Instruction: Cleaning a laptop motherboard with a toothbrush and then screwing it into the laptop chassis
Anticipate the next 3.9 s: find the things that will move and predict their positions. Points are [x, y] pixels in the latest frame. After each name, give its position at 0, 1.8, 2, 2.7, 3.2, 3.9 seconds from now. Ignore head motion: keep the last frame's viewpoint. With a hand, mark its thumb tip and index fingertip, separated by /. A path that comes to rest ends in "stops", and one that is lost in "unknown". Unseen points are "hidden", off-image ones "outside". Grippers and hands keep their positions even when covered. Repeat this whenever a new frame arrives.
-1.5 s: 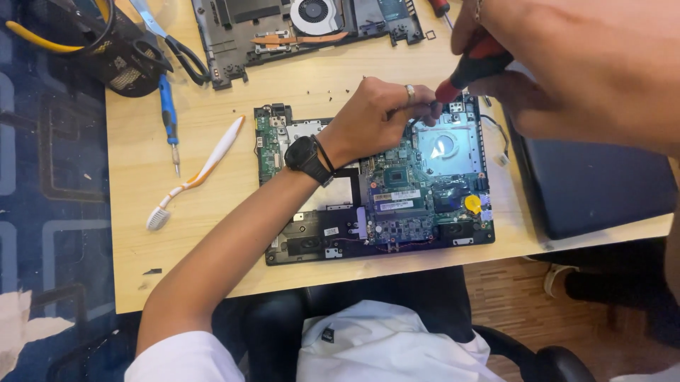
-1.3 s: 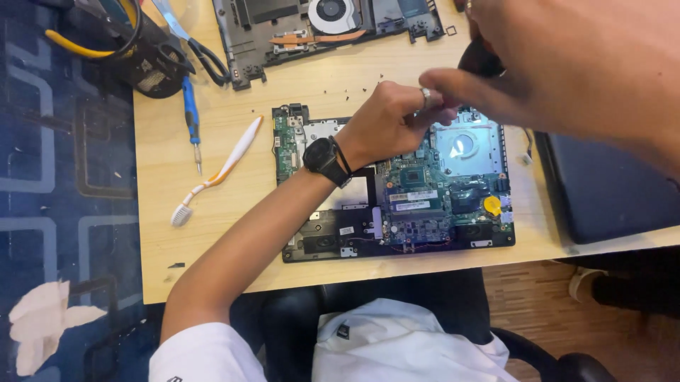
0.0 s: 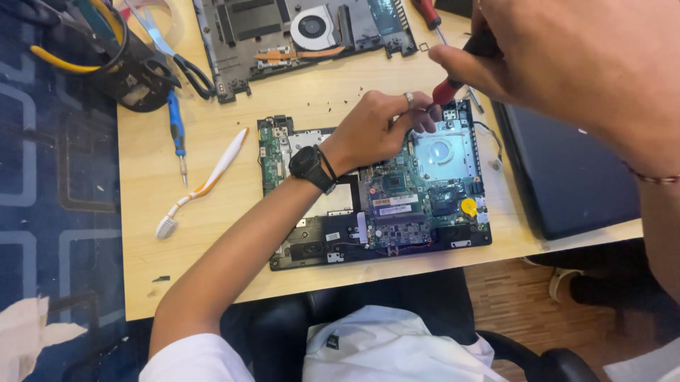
large red and black screwdriver: [453, 85] [427, 14] outside outside outside outside
left hand: [423, 116]/[437, 118] [325, 10]/outside [357, 38]/[360, 20] outside outside outside
right hand: [450, 58]/[508, 41] outside outside outside outside outside

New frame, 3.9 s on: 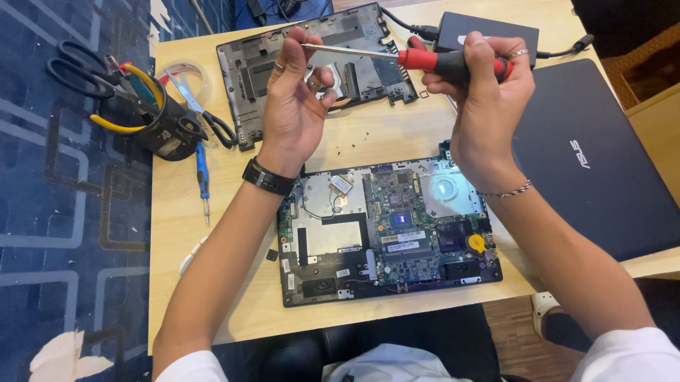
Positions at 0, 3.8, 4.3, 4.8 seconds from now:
large red and black screwdriver: [418, 59] hidden [390, 146] [384, 137]
left hand: [293, 46]/[303, 34] [373, 173]/[377, 171] [369, 176]/[374, 173] [369, 178]/[373, 173]

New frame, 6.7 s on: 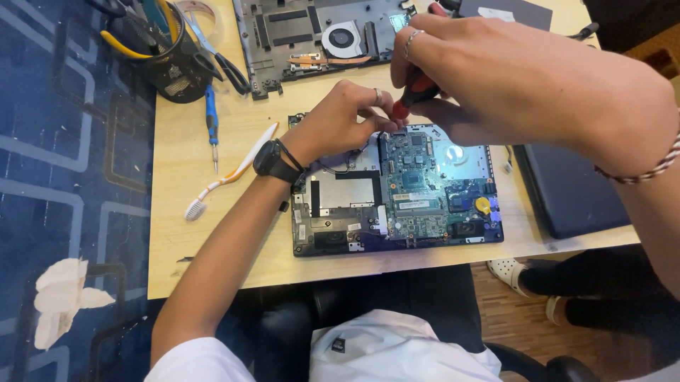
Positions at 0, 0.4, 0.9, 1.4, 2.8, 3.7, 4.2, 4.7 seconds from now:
large red and black screwdriver: [406, 102] [406, 96] [397, 94] [412, 82] [422, 83] hidden hidden hidden
left hand: [389, 123]/[395, 125] [396, 122]/[402, 124] [400, 128]/[394, 117] [398, 125]/[406, 121] [400, 118]/[401, 121] [365, 115]/[360, 118] [372, 123]/[370, 126] [363, 115]/[349, 122]
right hand: [429, 112]/[412, 76] [430, 105]/[409, 66] [418, 97]/[407, 55] [398, 91]/[430, 62] [441, 101]/[420, 78] [440, 91]/[418, 58] [444, 97]/[432, 86] [439, 120]/[397, 75]

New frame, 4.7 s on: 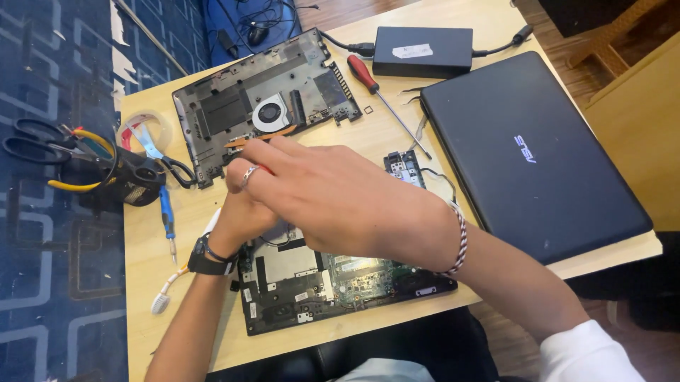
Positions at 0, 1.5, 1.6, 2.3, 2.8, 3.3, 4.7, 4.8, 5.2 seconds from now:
large red and black screwdriver: hidden [266, 195] [263, 191] [275, 165] [280, 153] [312, 155] [355, 137] [358, 136] [362, 135]
left hand: [283, 189]/[267, 201] [299, 185]/[289, 196] [293, 186]/[299, 190] [260, 171]/[267, 163] [276, 176]/[274, 165] [278, 171]/[275, 170] [269, 162]/[266, 158] [270, 162]/[267, 154] [270, 162]/[266, 146]
right hand: [313, 204]/[248, 183] [293, 188]/[252, 172] [289, 190]/[250, 171] [284, 155]/[279, 141] [288, 145]/[304, 124] [328, 148]/[355, 127] [387, 125]/[412, 116] [391, 120]/[412, 112] [397, 116]/[414, 109]

